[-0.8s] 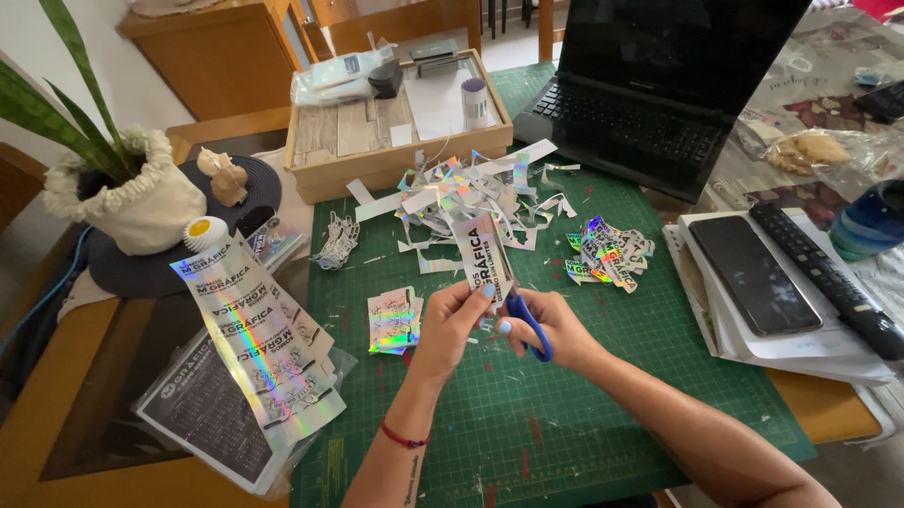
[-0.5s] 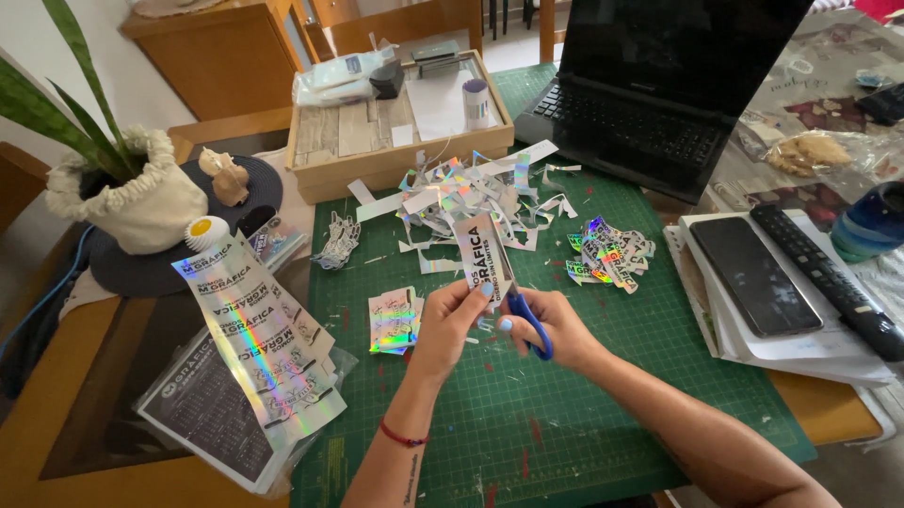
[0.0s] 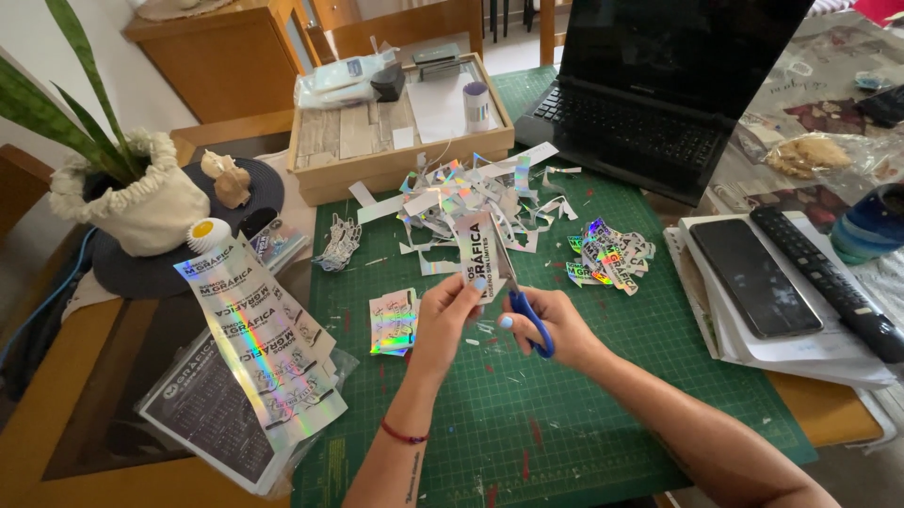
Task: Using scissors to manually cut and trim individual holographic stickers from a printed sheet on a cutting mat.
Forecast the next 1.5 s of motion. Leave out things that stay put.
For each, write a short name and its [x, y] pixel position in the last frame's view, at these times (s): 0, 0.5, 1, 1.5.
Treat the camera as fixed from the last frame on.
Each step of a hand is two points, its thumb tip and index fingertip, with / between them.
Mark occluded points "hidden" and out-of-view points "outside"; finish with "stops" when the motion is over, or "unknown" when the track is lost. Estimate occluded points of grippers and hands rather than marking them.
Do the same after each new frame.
holographic GRÁFICA sticker: [477, 258] [450, 256] [476, 270] [477, 268]
left hand: [481, 283]/[484, 306] [444, 266]/[453, 276] [469, 277]/[474, 287] [470, 276]/[476, 287]

